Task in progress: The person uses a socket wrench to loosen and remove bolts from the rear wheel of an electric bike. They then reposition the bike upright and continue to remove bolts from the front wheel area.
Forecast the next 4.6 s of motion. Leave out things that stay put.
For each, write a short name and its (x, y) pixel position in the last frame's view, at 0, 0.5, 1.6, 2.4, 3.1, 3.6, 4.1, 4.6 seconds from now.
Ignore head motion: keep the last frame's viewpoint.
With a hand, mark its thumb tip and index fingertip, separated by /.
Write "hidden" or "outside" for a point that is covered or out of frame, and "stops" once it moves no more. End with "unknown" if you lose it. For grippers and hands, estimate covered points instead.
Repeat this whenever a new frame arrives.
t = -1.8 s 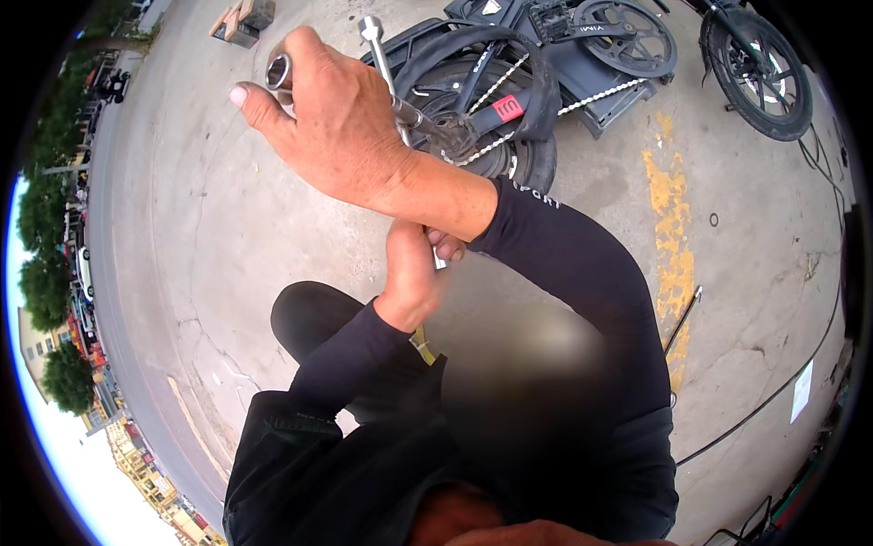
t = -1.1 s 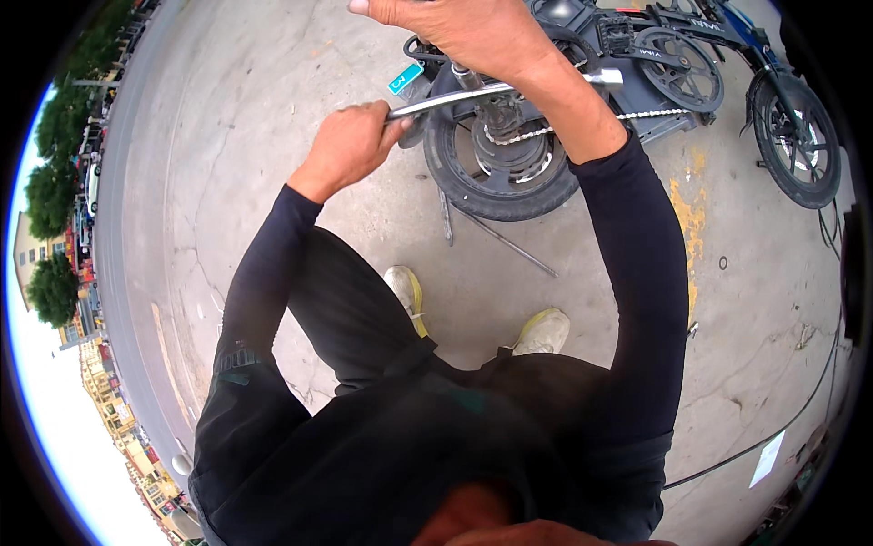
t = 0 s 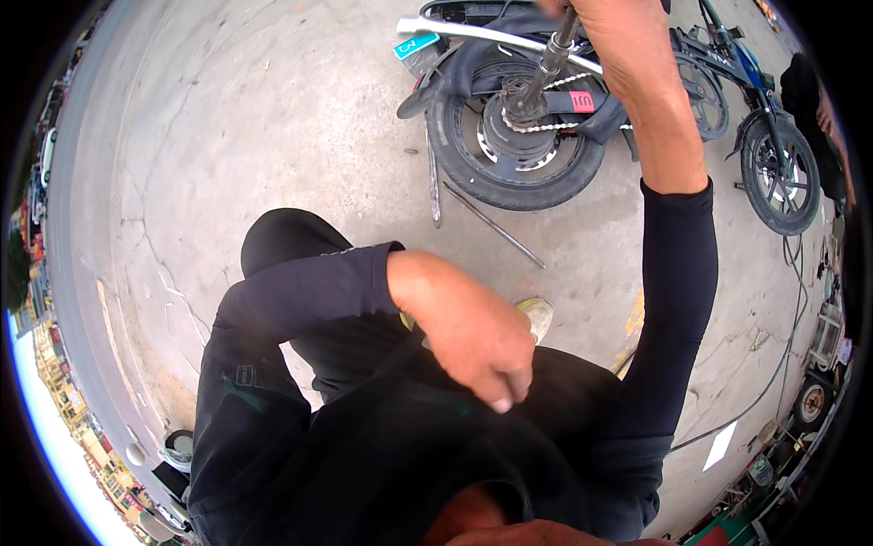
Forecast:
chrome cross socket wrench: (548, 52) (561, 61) (546, 55) (528, 65) (556, 53) (545, 46) (527, 64) (545, 52)
left hand: (512, 395)/(522, 380) (473, 25)/outside (511, 34)/(483, 15) outside (476, 108)/(482, 52) (463, 24)/(485, 30) (521, 9)/(529, 13) outside/(529, 7)

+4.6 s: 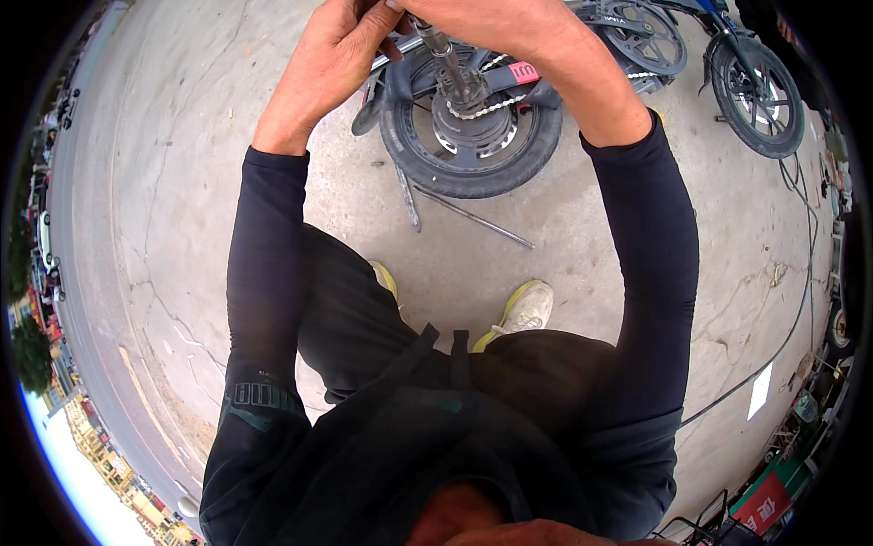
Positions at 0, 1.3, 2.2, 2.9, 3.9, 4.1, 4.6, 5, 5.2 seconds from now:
chrome cross socket wrench: (434, 37) (431, 44) (440, 51) (421, 49) (462, 45) (492, 26) (653, 137) (696, 187) (709, 221)
left hand: outside (409, 4)/outside (404, 25)/(402, 17) (371, 28)/(368, 27) (352, 27)/(369, 37) (436, 90)/(436, 71) (455, 96)/(449, 86) (437, 93)/(442, 81) (446, 100)/(445, 80)

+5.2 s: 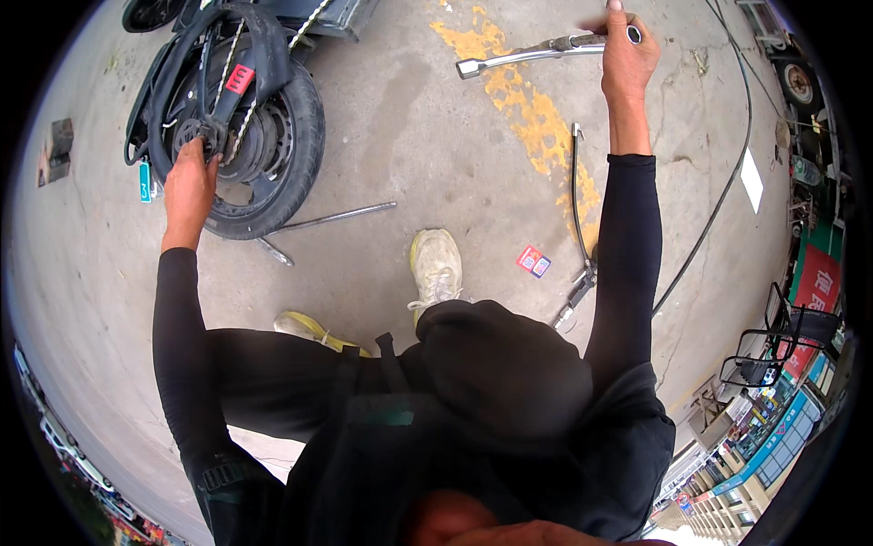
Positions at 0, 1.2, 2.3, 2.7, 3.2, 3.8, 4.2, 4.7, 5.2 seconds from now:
chrome cross socket wrench: (566, 48) (528, 143) stops
round dark metal axle bracket: (201, 138) (201, 141) (278, 115) (500, 123) (508, 125) (499, 123) stops
small metal washer: hidden hidden hidden hidden hidden hidden (218, 142) (223, 132) (186, 119)
left hand: (214, 154)/(201, 140) (202, 132)/(204, 152) (257, 114)/(255, 123) (485, 121)/(470, 123) (497, 130)/(499, 119) (227, 170)/(219, 156) (214, 152)/(221, 132) (215, 146)/(222, 130) (188, 130)/(185, 112)
right hand: (612, 7)/(601, 22) (398, 265)/(393, 259) (394, 255)/(394, 246) (396, 263)/(393, 253) (396, 264)/(393, 256) (403, 254)/(398, 247) (406, 250)/(403, 244) stops

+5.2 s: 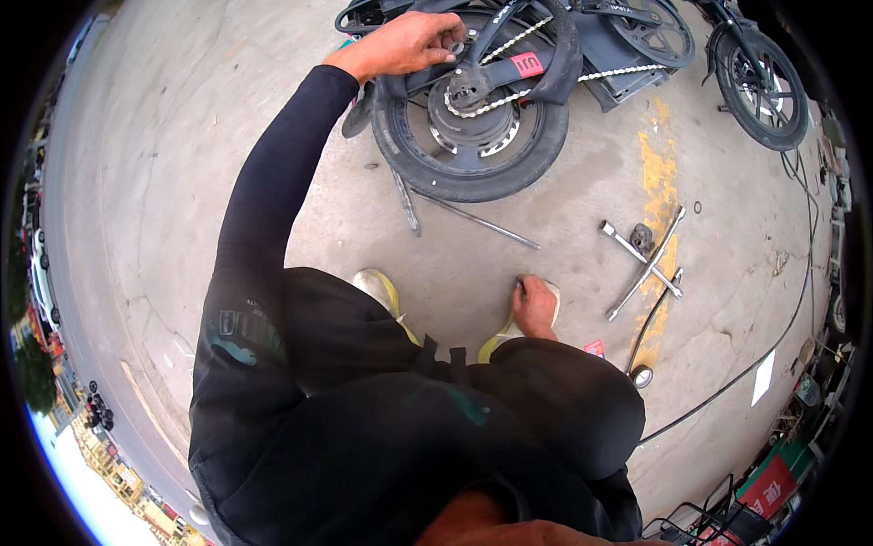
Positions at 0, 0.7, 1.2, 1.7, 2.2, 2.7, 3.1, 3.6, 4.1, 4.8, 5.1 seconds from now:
small metal washer: (458, 48) (531, 271) hidden hidden hidden hidden hidden hidden hidden (603, 268) (603, 268)
black rubber inner tube: (443, 5) (443, 5) (443, 5) (381, 33) (393, 50) (387, 30) (387, 18) outside (459, 20) (397, 140) (384, 155)
left hand: (453, 58)/(461, 42) (518, 269)/(520, 254) (408, 98)/(430, 81) (374, 83)/(375, 72) (408, 94)/(408, 73) (393, 91)/(400, 78) (384, 95)/(390, 84) (401, 28)/(383, 0) (435, 55)/(441, 39) (375, 127)/(375, 123) (502, 175)/(518, 148)
right hand: (519, 286)/(520, 281) (551, 246)/(530, 248) (627, 279)/(620, 276) (611, 241)/(604, 241) (547, 168)/(549, 149) (492, 194)/(501, 155) (477, 202)/(487, 164) (456, 203)/(471, 167) (454, 203)/(471, 168) (461, 241)/(458, 219) (443, 231)/(447, 215)

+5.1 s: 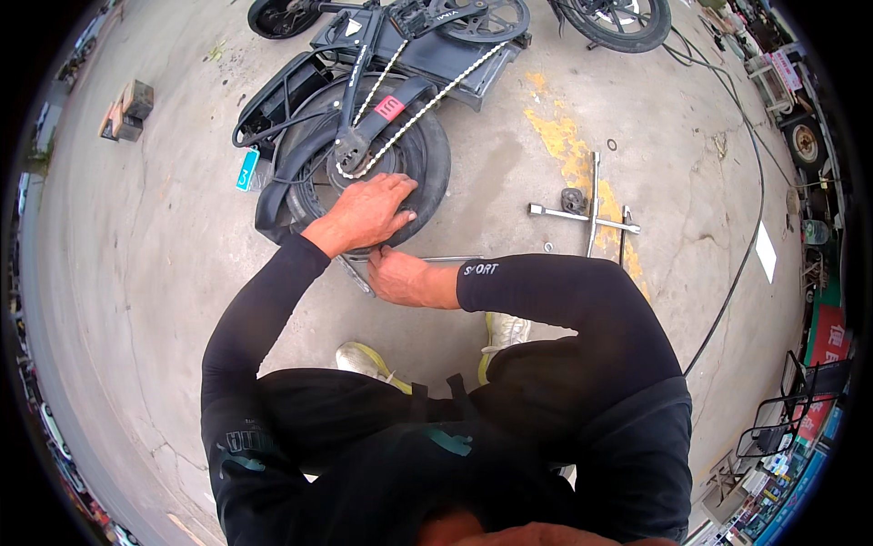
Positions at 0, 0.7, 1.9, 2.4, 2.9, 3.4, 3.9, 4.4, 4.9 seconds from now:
black rubber inner tube: (307, 239) (311, 235) (334, 270) (338, 268) (349, 271) (327, 263) (336, 232) (335, 248) (335, 248)
left hand: (408, 211)/(412, 182) (366, 229)/(370, 213) (309, 149)/(294, 120) (339, 244)/(332, 200) (351, 256)/(350, 223) (327, 229)/(334, 195) (411, 211)/(413, 191) (447, 96)/(436, 82) (434, 87)/(420, 83)
right hand: (389, 283)/(387, 268) (401, 309)/(383, 283) (439, 155)/(462, 164) (409, 239)/(436, 257) (430, 282)/(446, 272) (449, 274)/(464, 264) (452, 293)/(461, 280) (458, 317)/(466, 316) (452, 317)/(458, 317)

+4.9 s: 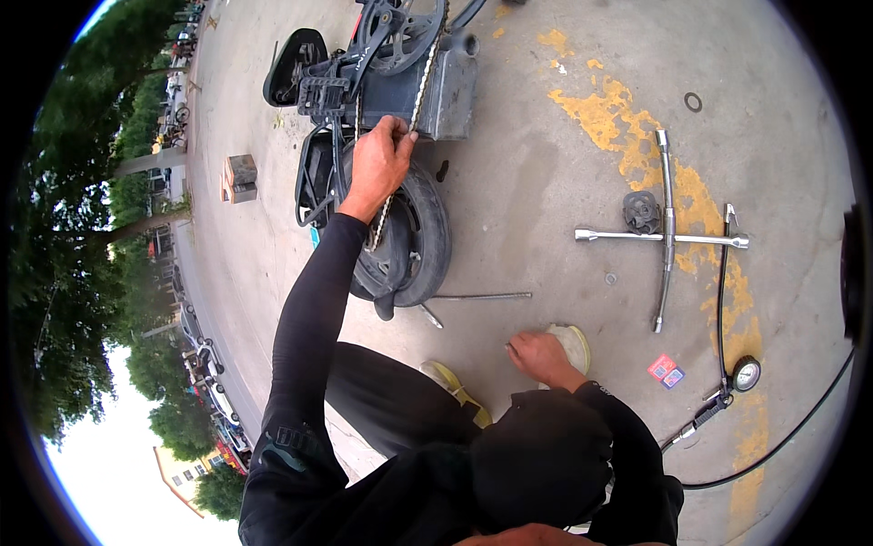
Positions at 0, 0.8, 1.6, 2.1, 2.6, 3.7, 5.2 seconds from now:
left hand: (408, 129)/(397, 129) (421, 163)/(404, 141) (373, 152)/(370, 154) (373, 157)/(369, 169) (366, 165)/(364, 175) (347, 220)/(352, 228) (385, 243)/(381, 239)
right hand: (510, 347)/(519, 346) (514, 344)/(523, 343) (240, 248)/(239, 205) (301, 196)/(296, 185) (375, 202)/(371, 199) (365, 297)/(362, 285) (353, 327)/(354, 309)

